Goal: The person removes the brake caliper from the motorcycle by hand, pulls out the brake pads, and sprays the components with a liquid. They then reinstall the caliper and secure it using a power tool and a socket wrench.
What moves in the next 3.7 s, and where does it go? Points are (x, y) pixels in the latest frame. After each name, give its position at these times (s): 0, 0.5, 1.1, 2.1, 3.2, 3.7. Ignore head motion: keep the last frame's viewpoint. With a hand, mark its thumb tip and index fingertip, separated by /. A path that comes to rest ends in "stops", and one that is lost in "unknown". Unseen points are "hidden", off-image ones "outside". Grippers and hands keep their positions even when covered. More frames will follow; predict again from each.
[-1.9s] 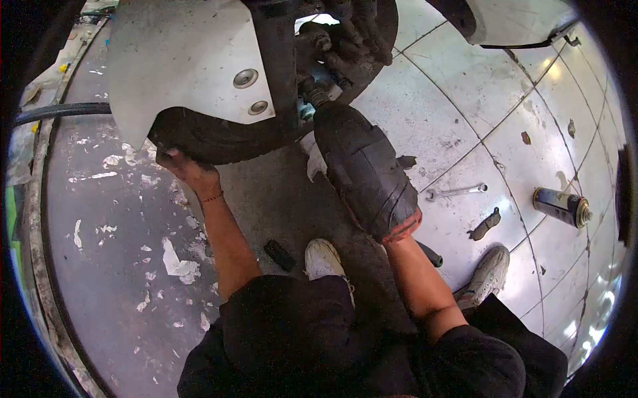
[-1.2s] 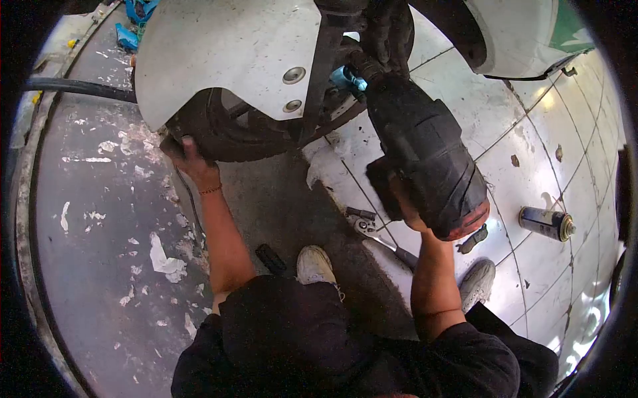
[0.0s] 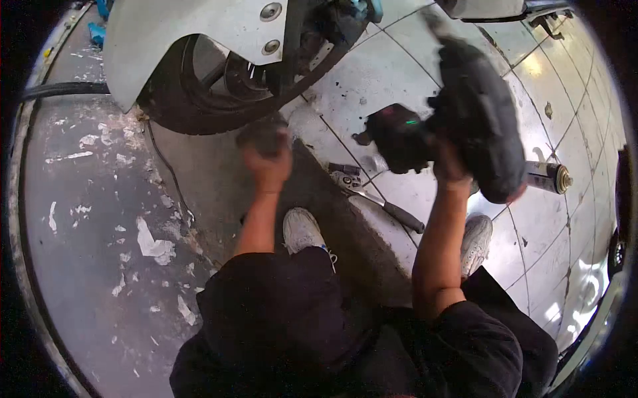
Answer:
black cordless impact wrench: (476, 117) (520, 103) (516, 106) (519, 99) stops
long dark socket: (344, 169) (344, 169) (347, 167) (302, 179) (373, 97) hidden
short chrome socket: (432, 20) (531, 53) hidden (528, 51) stops
crumpled clear plastic wrapper: (275, 138) (261, 148) (250, 156) stops
left hand: (282, 133)/(253, 122) (259, 155)/(250, 145) (341, 166)/(346, 152) (299, 139)/(311, 148) (381, 49)/(380, 54) outside
right hand: (428, 128)/(435, 102) (490, 95)/(502, 91) (488, 101)/(500, 100) (330, 126)/(333, 123) outside outside

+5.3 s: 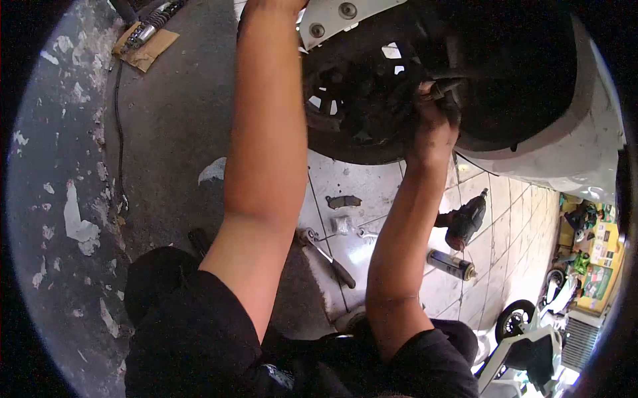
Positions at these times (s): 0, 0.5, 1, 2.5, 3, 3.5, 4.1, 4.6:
black cordless impact wrench: (465, 222) (465, 222) (465, 222) (465, 222) (455, 231) (424, 231) (446, 237) (457, 262)
long dark socket: hidden hidden hidden (391, 130) (400, 189) (402, 220) (411, 214) (432, 200)
short chrome socket: (485, 191) (485, 191) (485, 191) (485, 191) (470, 192) hidden hidden hidden

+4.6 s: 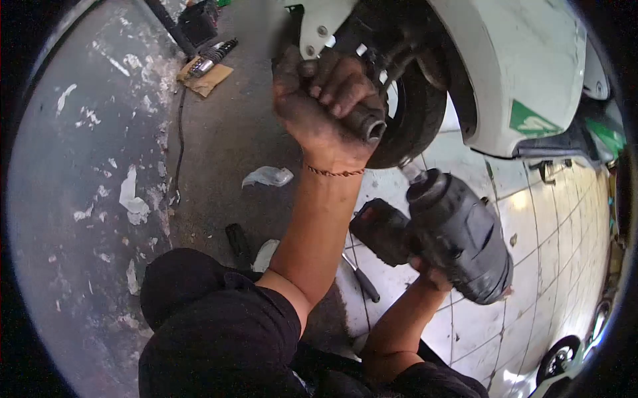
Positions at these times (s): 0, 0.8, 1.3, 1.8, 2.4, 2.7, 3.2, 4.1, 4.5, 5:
black cordless impact wrench: (457, 235) (449, 221) (356, 234) (351, 235) (358, 228) (341, 205) (288, 151) (295, 125) (284, 126) (374, 173)
motorcycle front wheel with white fender: (369, 75) (369, 75) (369, 75) (369, 75) (369, 75) (369, 75) (369, 75) (369, 75) (369, 75) (352, 81)
long dark socket: (363, 121) (443, 121) (279, 147) (268, 147) (296, 143) (345, 120) (343, 87) (355, 62) (359, 56) (397, 102)
left hand: (287, 49)/(305, 76) outside/(434, 6) (241, 76)/(240, 99) (228, 96)/(232, 122) (275, 86)/(271, 110) (326, 103)/(341, 105) (347, 68)/(349, 82) (357, 48)/(353, 63) (279, 39)/(283, 40) (275, 10)/(290, 16)
right hand: (426, 236)/(447, 194) (376, 232)/(409, 200) (320, 235)/(329, 204) (317, 244)/(325, 217) (326, 231)/(336, 200) (335, 210)/(356, 189) (272, 169)/(306, 143) (286, 142)/(315, 117) (279, 143)/(295, 121) (321, 168)/(341, 154)

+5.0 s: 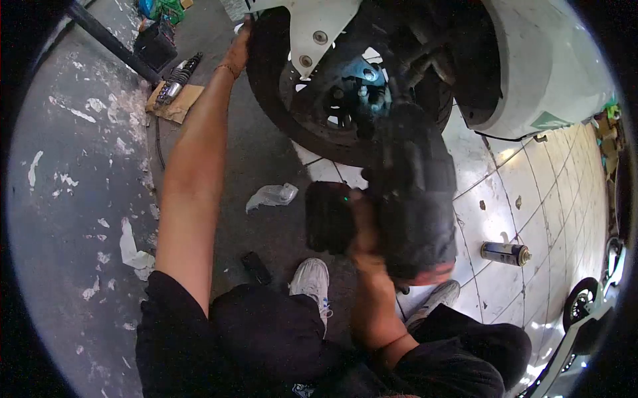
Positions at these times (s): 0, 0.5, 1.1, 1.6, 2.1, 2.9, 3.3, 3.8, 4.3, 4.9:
black cordless impact wrench: (412, 194) (454, 224) (446, 220) hidden hidden (497, 237) (469, 199) (474, 192) stops
motorcycle front wheel with white fender: (344, 80) (332, 88) (334, 92) (335, 92) (332, 92) (334, 110) stops
long dark socket: (411, 102) (436, 133) (441, 132) hidden hidden (495, 165) (468, 140) stops
left hand: (246, 15)/(261, 19) (241, 67)/(236, 55) (242, 76)/(233, 62) (242, 78)/(235, 64) (241, 80)/(228, 64) (367, 200)/(362, 180) (393, 217)/(390, 195) (387, 209)/(383, 196) (388, 216)/(381, 211) (380, 196)/(383, 184)
right hand: (349, 195)/(366, 174) (398, 226)/(411, 200) (394, 249)/(406, 210) unknown

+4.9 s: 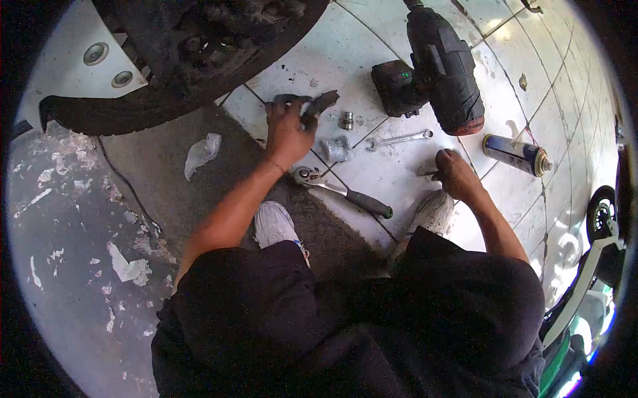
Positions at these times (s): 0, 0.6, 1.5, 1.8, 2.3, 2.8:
short chrome socket: (347, 120) (347, 120) (385, 149) hidden hidden hidden
ratchet wrench with black handle: (344, 191) (344, 191) (344, 191) (340, 192) (329, 192) (329, 198)
silver combination wrench: (399, 139) (399, 139) (407, 147) (398, 155) (380, 170) (360, 187)
dark brake pad: (430, 170) (305, 91) stops
small silvery plastic packet: (335, 148) (309, 153) (301, 226) (310, 235) (326, 217) hidden
left hand: (307, 109)/(305, 92) (297, 149)/(315, 141) (323, 195)/(326, 205) (325, 199)/(330, 215) (331, 179)/(341, 192) (327, 164)/(345, 167)
right hand: (439, 175)/(434, 159) (355, 136)/(359, 114) (396, 150)/(392, 138) (353, 199)/(350, 174) (351, 225)/(343, 203) (352, 170)/(352, 165)

